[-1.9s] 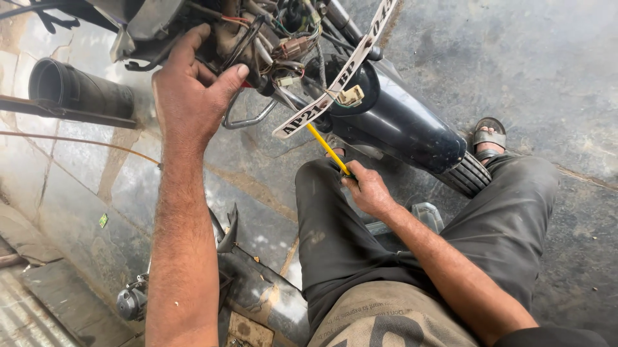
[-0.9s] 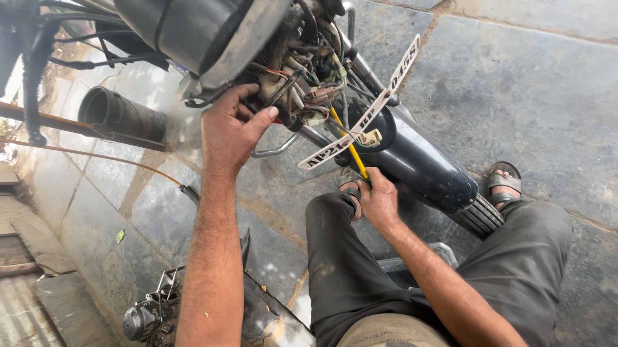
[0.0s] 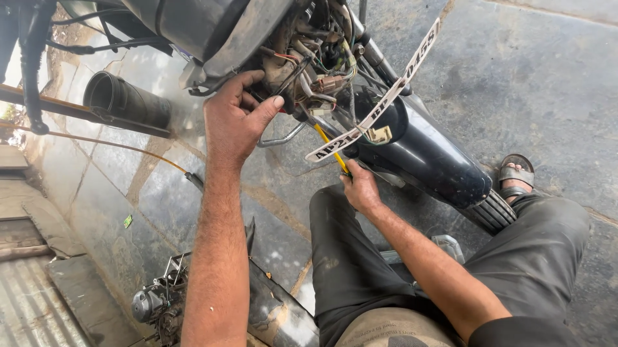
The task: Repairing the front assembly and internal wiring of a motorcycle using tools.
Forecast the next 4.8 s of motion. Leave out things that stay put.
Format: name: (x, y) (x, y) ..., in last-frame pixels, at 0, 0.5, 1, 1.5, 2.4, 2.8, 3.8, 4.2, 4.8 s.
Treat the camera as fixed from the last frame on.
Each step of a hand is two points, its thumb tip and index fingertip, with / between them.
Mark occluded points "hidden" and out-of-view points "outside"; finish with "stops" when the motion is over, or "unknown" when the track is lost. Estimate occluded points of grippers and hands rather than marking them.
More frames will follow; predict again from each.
long yellow screwdriver with green handle: (330, 147) (332, 142) (320, 135) (317, 128) (328, 119) (331, 115) (314, 125) (327, 121) (333, 119)
right hand: (341, 177)/(346, 172) (333, 178)/(338, 172) (331, 170)/(334, 157) (315, 152)/(323, 137) (328, 137)/(336, 126) (336, 132)/(337, 119) (321, 143)/(320, 142) (329, 138)/(332, 128) (332, 134)/(335, 124)

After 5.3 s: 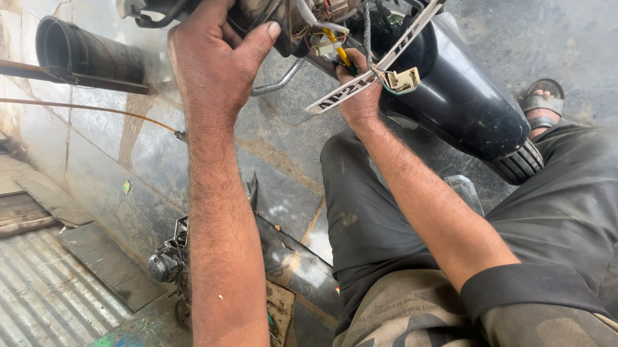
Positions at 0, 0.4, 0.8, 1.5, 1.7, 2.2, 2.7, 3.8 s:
long yellow screwdriver with green handle: (341, 52) (341, 49) (344, 48) (351, 56) (347, 56) (348, 65) (347, 55) (340, 63)
left hand: (271, 27)/outside (270, 29)/outside (267, 25)/outside (273, 26)/outside (275, 31)/outside (274, 35)/(238, 1) (271, 34)/(234, 1) (317, 130)/(313, 122)
right hand: (339, 69)/(342, 52) (340, 67)/(342, 53) (347, 70)/(344, 56) (356, 75)/(360, 58) (353, 76)/(354, 65) (352, 54)/(345, 82) (342, 64)/(348, 76) (342, 67)/(350, 78)

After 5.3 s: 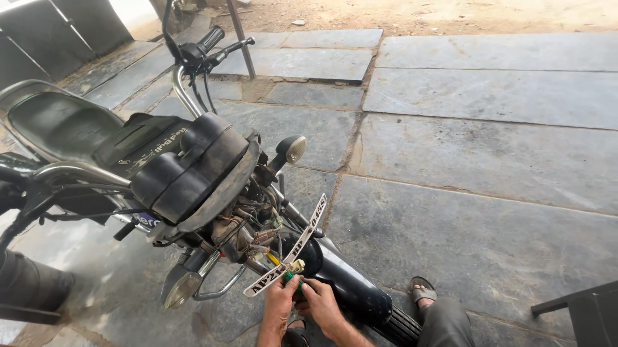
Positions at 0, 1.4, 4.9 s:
long yellow screwdriver with green handle: (274, 260) (333, 310) (297, 313)
left hand: (298, 276)/(301, 276) (230, 241)/(236, 232) unknown
right hand: (304, 284)/(295, 281) outside outside

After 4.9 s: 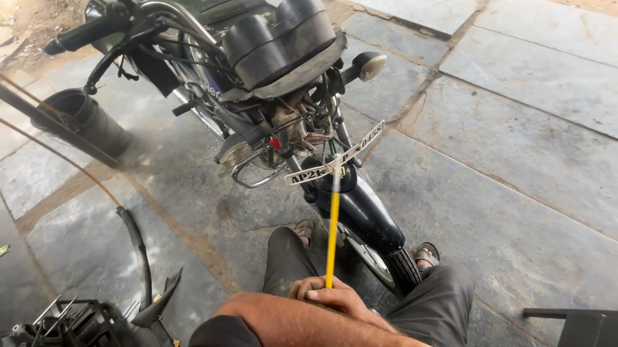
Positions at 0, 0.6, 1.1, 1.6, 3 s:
long yellow screwdriver with green handle: (333, 227) (350, 237) (359, 235) (380, 214) (335, 168)
right hand: (310, 292)/(303, 306) (329, 313)/(327, 331) (336, 282)/(332, 288) (357, 272)/(367, 230) (360, 241)/(359, 202)

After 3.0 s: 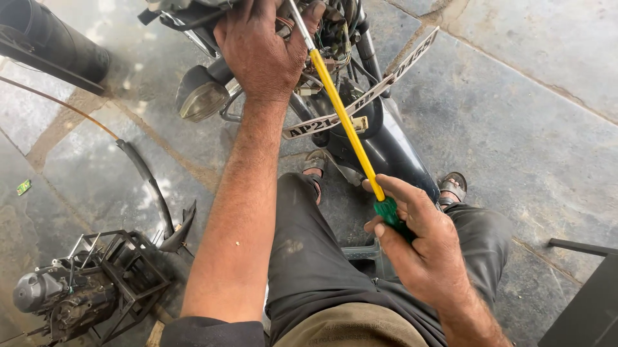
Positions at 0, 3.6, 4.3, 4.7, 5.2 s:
long yellow screwdriver with green handle: (346, 122) (314, 83) (289, 94) (315, 84) (329, 75)
left hand: (327, 15)/outside (307, 11)/outside (297, 12)/outside (299, 6)/outside (303, 7)/outside
right hand: (381, 228)/(383, 175) (349, 170)/(349, 136) (312, 188)/(339, 119) (351, 162)/(351, 123) (360, 159)/(378, 113)

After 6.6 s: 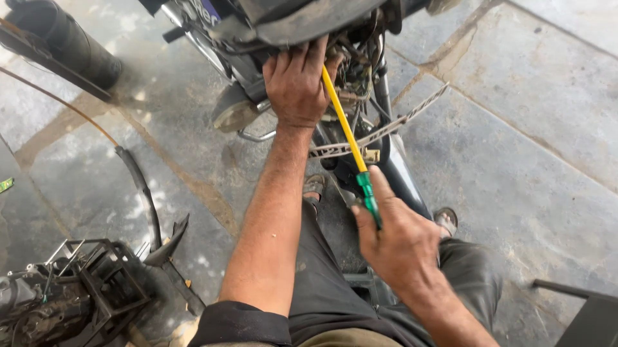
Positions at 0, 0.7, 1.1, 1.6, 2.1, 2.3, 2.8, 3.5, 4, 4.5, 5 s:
long yellow screwdriver with green handle: (343, 120) (344, 110) (337, 111) (335, 109) (328, 110) (328, 111) (325, 123) (315, 125) (314, 125) (313, 127) (346, 178)
left hand: (340, 55)/(320, 30) (336, 50)/(309, 26) (335, 55)/(312, 27) (335, 58)/(312, 29) (332, 57)/(310, 28) (330, 59)/(309, 35) (322, 71)/(300, 47) (318, 73)/(297, 49) (317, 74)/(298, 48) (319, 74)/(299, 47) (342, 83)/(308, 40)
right hand: (358, 206)/(377, 168) (359, 178)/(372, 149) (361, 173)/(348, 156) (363, 170)/(358, 147) (351, 169)/(342, 150) (333, 187)/(358, 147) (327, 189)/(351, 153) (312, 200)/(334, 165) (316, 191)/(333, 164) (314, 180)/(325, 152) (368, 243)/(355, 222)

